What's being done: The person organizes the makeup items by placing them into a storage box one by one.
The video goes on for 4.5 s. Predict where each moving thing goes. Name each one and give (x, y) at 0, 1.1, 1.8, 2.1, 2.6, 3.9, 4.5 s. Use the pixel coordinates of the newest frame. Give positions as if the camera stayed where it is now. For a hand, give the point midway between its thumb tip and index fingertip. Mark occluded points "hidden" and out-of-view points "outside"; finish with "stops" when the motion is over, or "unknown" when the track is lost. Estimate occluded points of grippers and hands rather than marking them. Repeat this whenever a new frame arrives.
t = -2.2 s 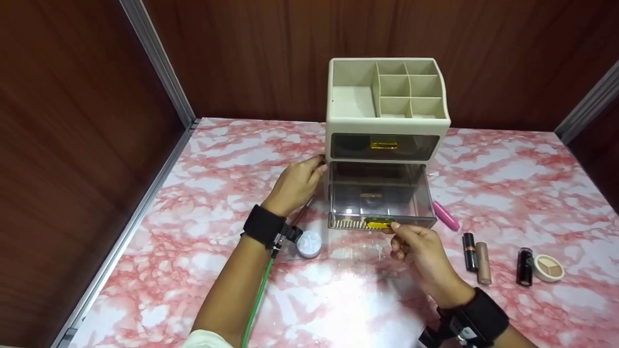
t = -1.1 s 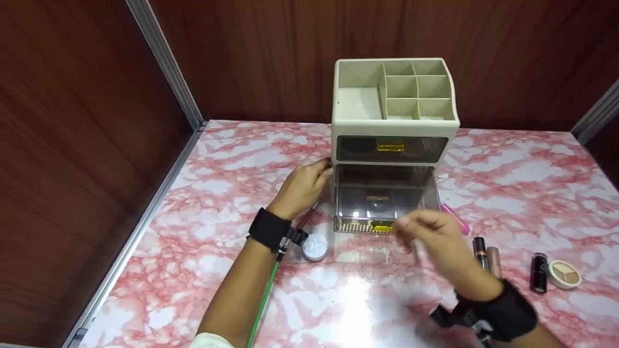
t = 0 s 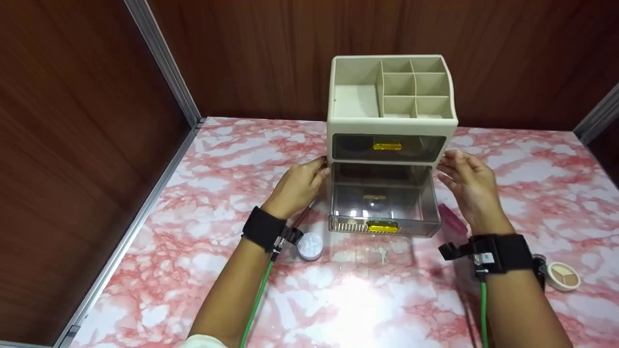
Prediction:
small round cream concealer palette: hidden hidden (283, 190) (283, 190) (286, 191) (314, 177) (351, 195)
left hand: (335, 164) (333, 166) (296, 163) (289, 172) (294, 178) (325, 171) (366, 190)
right hand: (457, 151) (441, 156) (441, 163) stops

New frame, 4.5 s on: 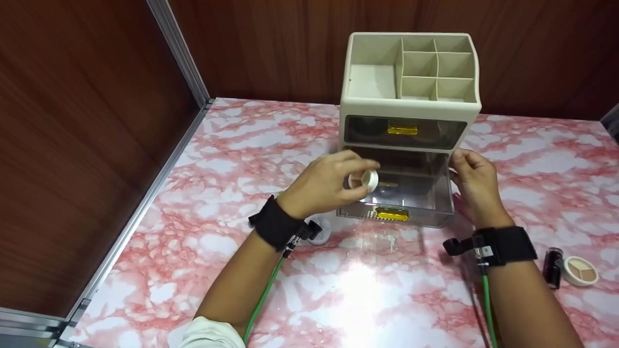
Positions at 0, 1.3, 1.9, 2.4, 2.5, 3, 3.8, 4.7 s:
small round cream concealer palette: (364, 180) hidden hidden hidden hidden (356, 200) stops
round jar with pale blue lid: (321, 231) (321, 231) (321, 231) (321, 231) (321, 231) (321, 231) (322, 231) (316, 178)
left hand: (380, 175) (375, 193) (372, 194) (376, 191) (378, 187) (326, 198) (330, 230) (328, 170)

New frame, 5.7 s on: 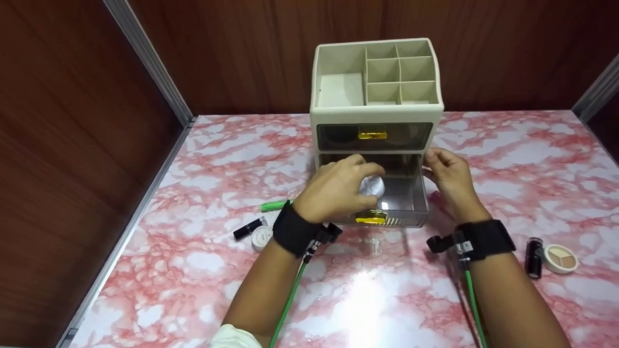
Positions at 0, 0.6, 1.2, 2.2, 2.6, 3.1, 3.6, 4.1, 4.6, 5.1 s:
round jar with pale blue lid: (371, 188) (368, 192) (369, 196) (372, 203) (373, 203) (372, 203) (374, 203) (367, 204) stops
left hand: (385, 183) (384, 189) (385, 194) (382, 192) (384, 187) (385, 190) (386, 189) (370, 174) (344, 184) (313, 197)

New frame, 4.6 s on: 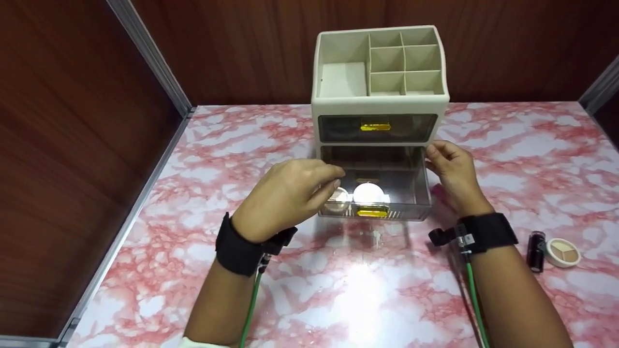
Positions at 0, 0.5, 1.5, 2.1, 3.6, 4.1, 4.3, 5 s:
clear round powder jar: hidden hidden (269, 232) (267, 231) (301, 250) (318, 249) (328, 242) (368, 219)
left hand: (346, 176) (315, 190) (279, 219) (278, 226) (315, 246) (334, 246) (345, 241) (382, 217)

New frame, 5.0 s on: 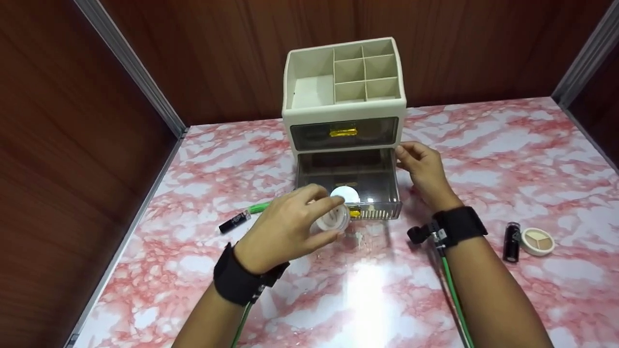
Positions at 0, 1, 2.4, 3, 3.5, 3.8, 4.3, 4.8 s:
clear round powder jar: (333, 217) (353, 183) (375, 189) (376, 193) (376, 196) stops
left hand: (348, 214) (367, 179) (389, 189) (391, 191) (385, 192) (383, 188) (321, 140) (277, 113)

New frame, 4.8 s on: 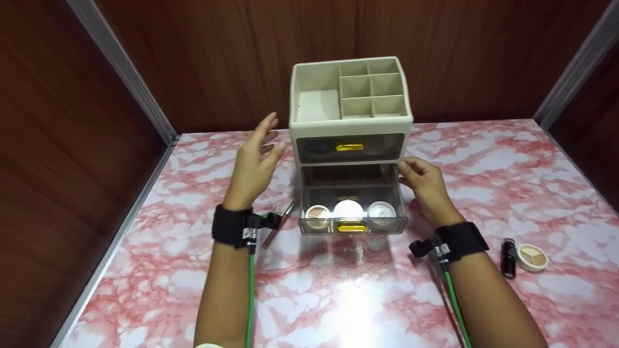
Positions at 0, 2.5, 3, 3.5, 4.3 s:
round three-shade concealer palette: (531, 256) (521, 260) (504, 236) (482, 206) hidden
left hand: (285, 125) (303, 141) (303, 139) (307, 145) unknown
right hand: (404, 161) (535, 264) unknown

